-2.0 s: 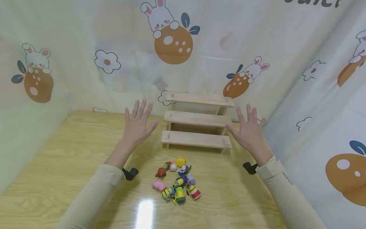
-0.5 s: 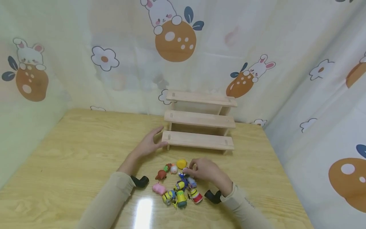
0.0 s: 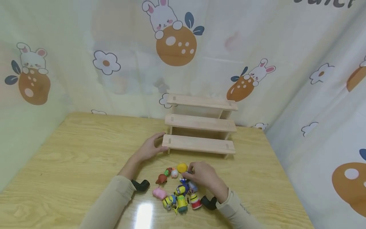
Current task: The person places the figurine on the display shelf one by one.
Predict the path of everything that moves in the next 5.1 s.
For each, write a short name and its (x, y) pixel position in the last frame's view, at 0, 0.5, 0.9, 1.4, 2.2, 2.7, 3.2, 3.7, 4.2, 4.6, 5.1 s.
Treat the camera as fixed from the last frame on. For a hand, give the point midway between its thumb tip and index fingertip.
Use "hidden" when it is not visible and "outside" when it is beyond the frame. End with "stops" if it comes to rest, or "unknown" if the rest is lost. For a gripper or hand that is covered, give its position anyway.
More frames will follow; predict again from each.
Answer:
dark purple and white Kuromi figurine: (185, 177) (187, 174) (188, 170) (188, 168) (187, 116) (182, 96) stops
right hand: (191, 173) (191, 169) (194, 165) (193, 164) (193, 114) (188, 95) (187, 94) (187, 94) (188, 93) (187, 113) (184, 151)

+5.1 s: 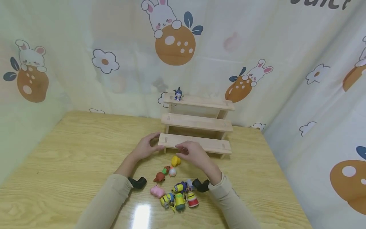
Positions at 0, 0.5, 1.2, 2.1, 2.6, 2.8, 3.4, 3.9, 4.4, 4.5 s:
yellow duck figurine: (176, 161) (176, 161) (176, 162) (181, 163) (181, 165) (182, 165) (183, 158) (189, 118) (192, 97) (193, 97)
right hand: (182, 150) (181, 159) (180, 157) (185, 162) (187, 163) (186, 163) (189, 156) (197, 119) (198, 98) (199, 97)

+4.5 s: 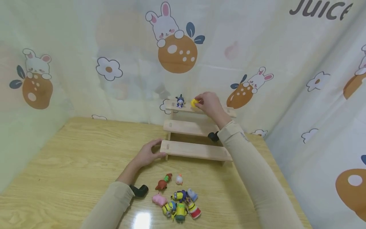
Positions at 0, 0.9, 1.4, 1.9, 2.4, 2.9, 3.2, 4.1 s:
white chicken figurine: (179, 180) (179, 180) (179, 180) (179, 180) (179, 180) (178, 178) (179, 179) (184, 174)
right hand: (200, 103) (200, 104) (200, 104) (196, 126) (182, 172) (180, 177) (182, 179) (188, 173)

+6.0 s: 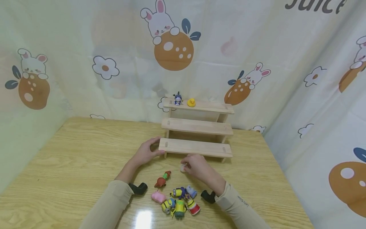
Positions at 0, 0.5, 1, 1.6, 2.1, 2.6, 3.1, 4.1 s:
white chicken figurine: (184, 167) (195, 138) (207, 104) stops
right hand: (188, 164) (201, 135) (212, 103) stops

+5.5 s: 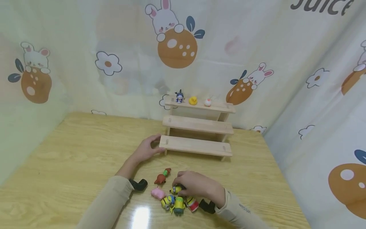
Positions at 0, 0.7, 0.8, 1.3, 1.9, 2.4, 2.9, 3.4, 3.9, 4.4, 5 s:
minion figurine in a dark blue cape: (177, 190) (179, 186) (180, 184) (188, 165) (202, 152) (214, 128) (220, 105) stops
right hand: (182, 189) (183, 184) (184, 182) (191, 164) (205, 149) (218, 125) (225, 103) (225, 99) (226, 100) (226, 100) (232, 100)

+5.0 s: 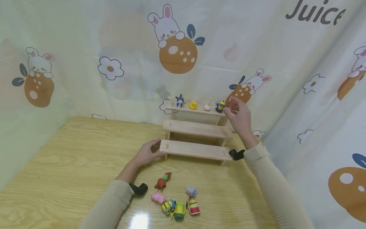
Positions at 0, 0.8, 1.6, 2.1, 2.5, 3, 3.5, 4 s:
pale lavender-blue figurine: (191, 192) (191, 192) (189, 189) (190, 178) (191, 169) (192, 165) (192, 160) (192, 157)
right hand: (231, 104) (193, 175) (193, 187) (193, 175) (195, 167) (196, 164) (194, 160) (196, 154)

